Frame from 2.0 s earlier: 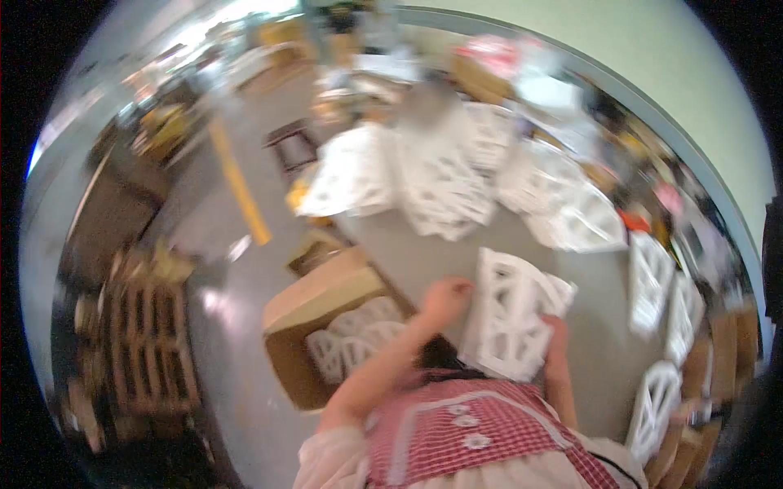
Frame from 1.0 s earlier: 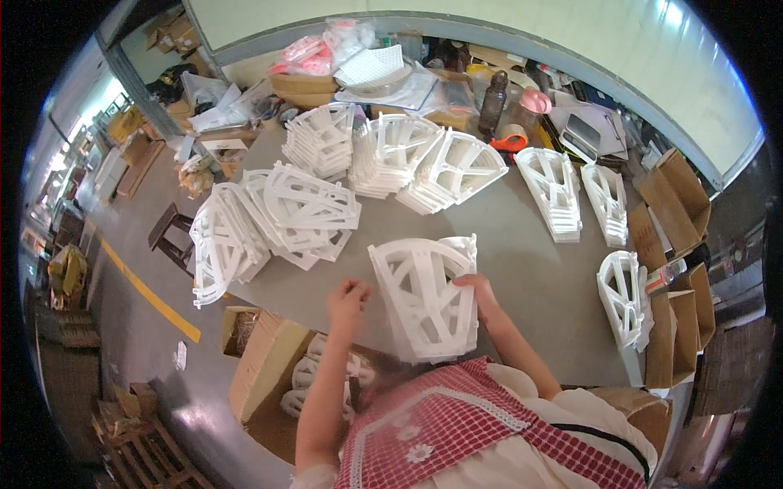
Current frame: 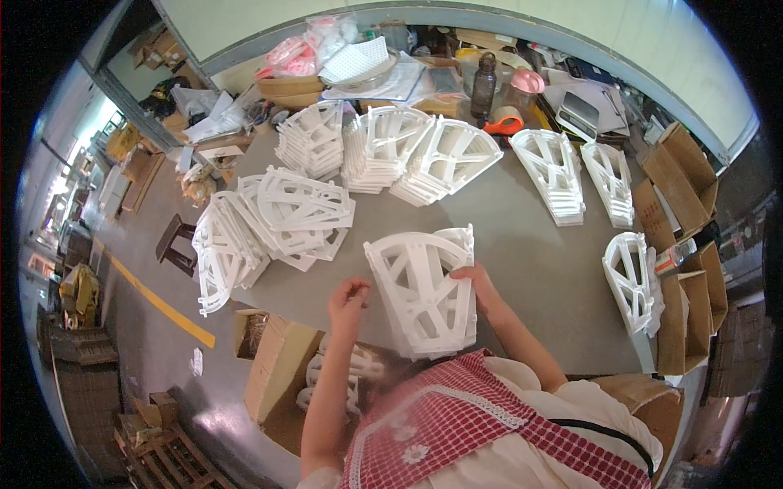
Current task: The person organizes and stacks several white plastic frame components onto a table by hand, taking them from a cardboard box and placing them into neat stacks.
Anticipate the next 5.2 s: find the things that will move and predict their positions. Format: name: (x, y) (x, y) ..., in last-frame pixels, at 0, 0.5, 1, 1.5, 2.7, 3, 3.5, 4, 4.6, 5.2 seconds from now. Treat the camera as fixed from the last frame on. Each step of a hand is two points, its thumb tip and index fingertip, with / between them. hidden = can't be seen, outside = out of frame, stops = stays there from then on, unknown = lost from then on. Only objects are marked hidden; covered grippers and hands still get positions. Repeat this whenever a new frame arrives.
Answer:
left hand: (365, 289)/(366, 285) (380, 293)/(375, 286) (377, 297)/(373, 292) (376, 292)/(373, 285) (376, 288)/(373, 282) stops
right hand: (455, 273)/(446, 260) (451, 273)/(451, 259) (390, 293)/(389, 284) (387, 290)/(384, 285) (387, 289)/(387, 276) stops

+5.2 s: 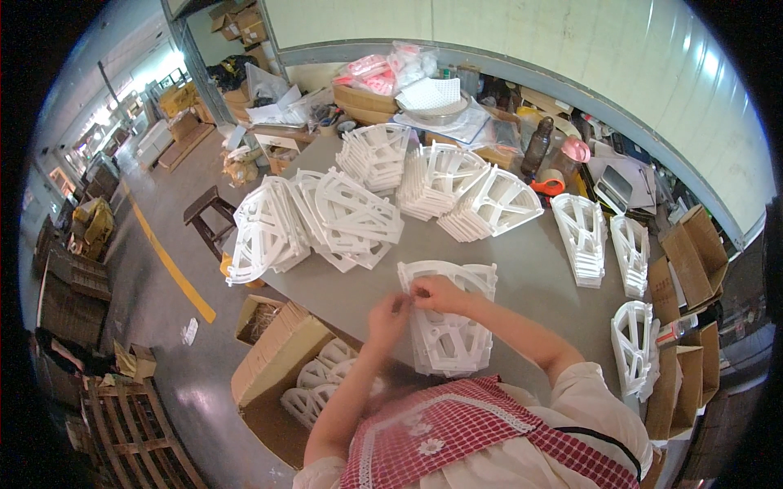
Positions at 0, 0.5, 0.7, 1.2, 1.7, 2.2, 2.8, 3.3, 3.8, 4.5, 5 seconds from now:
left hand: (407, 302)/(404, 297) (406, 304)/(405, 301) (411, 305)/(408, 300) (391, 301)/(388, 297) (411, 303)/(412, 298) (413, 301)/(410, 297) (410, 299)/(407, 296) (411, 301)/(408, 295) (404, 296)/(408, 295) (402, 305)/(402, 299) (401, 318)/(400, 315)
right hand: (415, 304)/(416, 295) (415, 305)/(417, 294) (416, 304)/(417, 293) (423, 298)/(425, 295) (420, 296)/(424, 295) (424, 298)/(424, 294) (419, 298)/(424, 293) (420, 297)/(423, 291) (416, 297)/(419, 295) (432, 284)/(434, 280) (455, 328)/(467, 294)

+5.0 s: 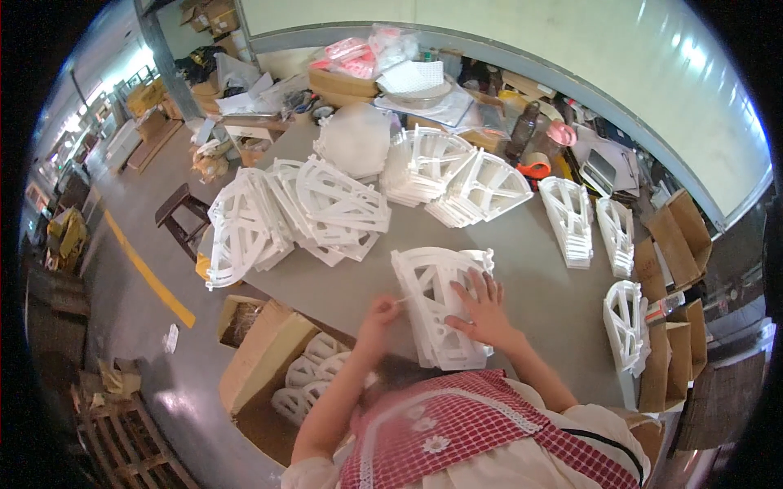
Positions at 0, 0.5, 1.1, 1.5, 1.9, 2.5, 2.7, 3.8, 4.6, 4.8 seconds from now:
neat stack of white plastic frames: (447, 306) (447, 306) (442, 311) (426, 301) (433, 295) stops
loose bunch of white plastic frames: (334, 208) (334, 208) (334, 208) (334, 208) (334, 208) (336, 198) (334, 201) (329, 210) (354, 231) (355, 243)
thin white tie string: (401, 300) (203, 316) hidden hidden hidden hidden hidden hidden hidden hidden
left hand: (397, 310)/(397, 307) (213, 316)/(215, 318) (372, 334)/(374, 332) (403, 301)/(400, 302) (371, 264)/(358, 270) (327, 221)/(333, 232) (320, 224)/(325, 233) (265, 263)/(284, 264) (279, 250)/(294, 244) (309, 268)/(323, 260)
right hand: (455, 317)/(465, 282) (459, 322)/(473, 286) (479, 316)/(483, 316) (468, 315)/(476, 312) (480, 309)/(490, 302) (477, 282)/(477, 274) (454, 261)/(452, 257) (351, 194)/(350, 194) (383, 205)/(366, 190) (389, 227)/(370, 203)

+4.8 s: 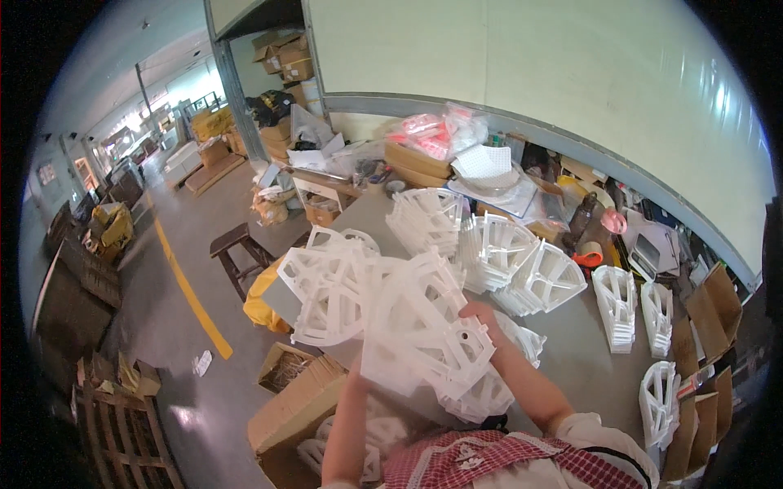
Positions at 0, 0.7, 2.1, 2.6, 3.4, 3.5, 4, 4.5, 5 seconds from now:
loose bunch of white plastic frames: (425, 324) (545, 339) (499, 348) (522, 360) (507, 357) (504, 361) (501, 361) (482, 365) (555, 342)
left hand: (374, 339)/(388, 334) (543, 380)/(528, 325) (453, 338)/(467, 333) (468, 322)/(470, 310) (480, 384)/(459, 349) (467, 372)/(446, 341) (449, 374)/(463, 366) (303, 429)/(317, 430) (251, 366)/(250, 366)
right hand: (462, 315)/(445, 290) (523, 344)/(516, 322) (593, 331)/(557, 314) (516, 362)/(499, 349) (544, 369)/(550, 339) (539, 372)/(548, 342) (527, 379)/(540, 339) (513, 371)/(529, 338) (588, 360)/(576, 353)

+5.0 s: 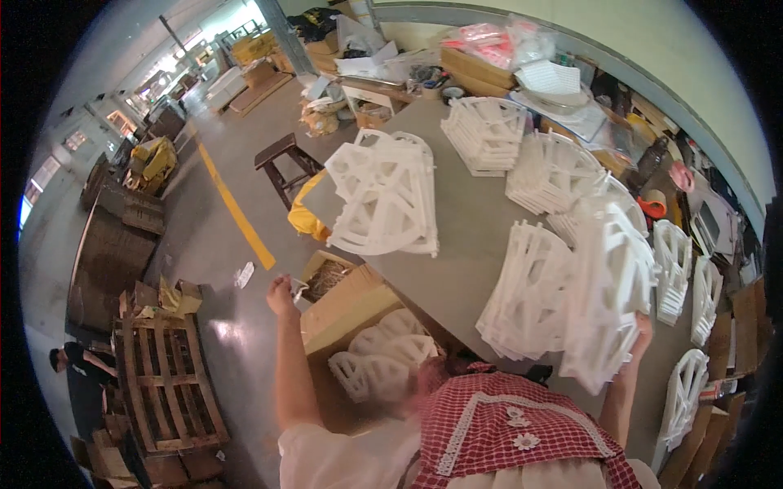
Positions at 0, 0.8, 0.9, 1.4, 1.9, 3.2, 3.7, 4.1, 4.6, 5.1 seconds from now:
loose bunch of white plastic frames: (608, 287) (570, 296) (555, 296) (540, 290) (548, 286) (595, 333) (598, 326) (607, 328) stops
white fan-shaped plastic frame: hidden hidden hidden hidden hidden (579, 315) (487, 253) (499, 259) (509, 262) (509, 262)
white fan-shaped plastic frame: hidden hidden hidden hidden hidden hidden (601, 318) (611, 311) (672, 352) (655, 350)
left hand: (285, 274)/(284, 274) (346, 294)/(344, 297) (355, 306)/(353, 310) (460, 286)/(462, 282) (512, 283)/(504, 273) (540, 307)/(544, 309) (460, 243)/(462, 248) (480, 258)/(481, 246) (578, 325)/(557, 320) (565, 308)/(546, 309)
right hand: (638, 318)/(627, 307) (612, 316)/(597, 305) (596, 306)/(583, 303) (589, 293)/(600, 291) (602, 293)/(607, 287) (626, 353)/(628, 333) (620, 335)/(639, 327) (577, 306)/(593, 305) (681, 371)/(681, 374) (650, 368)/(669, 363)

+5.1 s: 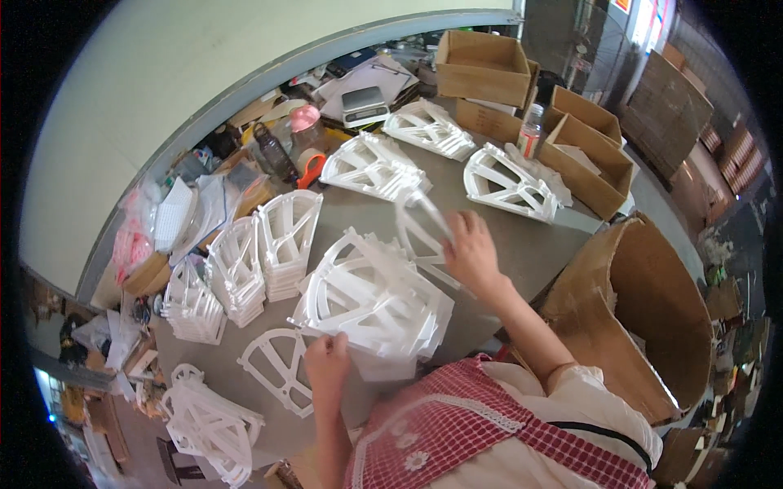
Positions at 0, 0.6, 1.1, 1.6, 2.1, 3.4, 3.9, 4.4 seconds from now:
white fan-shaped plastic frame: (428, 238) (465, 266) stops
white fan-shaped plastic frame: (361, 297) (354, 269) (439, 243) (450, 248) (453, 255) (464, 258) (471, 265) (471, 265)
white fan-shaped plastic frame: hidden hidden (379, 291) (379, 291) (379, 291) (373, 294) (367, 298) (380, 230)
left hand: (340, 336)/(338, 352) (335, 333)/(341, 346) (372, 328)/(364, 314) (368, 334)/(363, 315) (365, 336)/(359, 317) (360, 339)/(354, 321) (341, 343)/(335, 327) (336, 357)/(335, 354)
right hand: (451, 243)/(456, 217) (435, 260)/(441, 241) (474, 248)/(470, 237) (490, 255)/(490, 239) (492, 257)/(488, 243) (500, 271)/(501, 261) (411, 284)/(423, 283) (389, 259)/(388, 261)

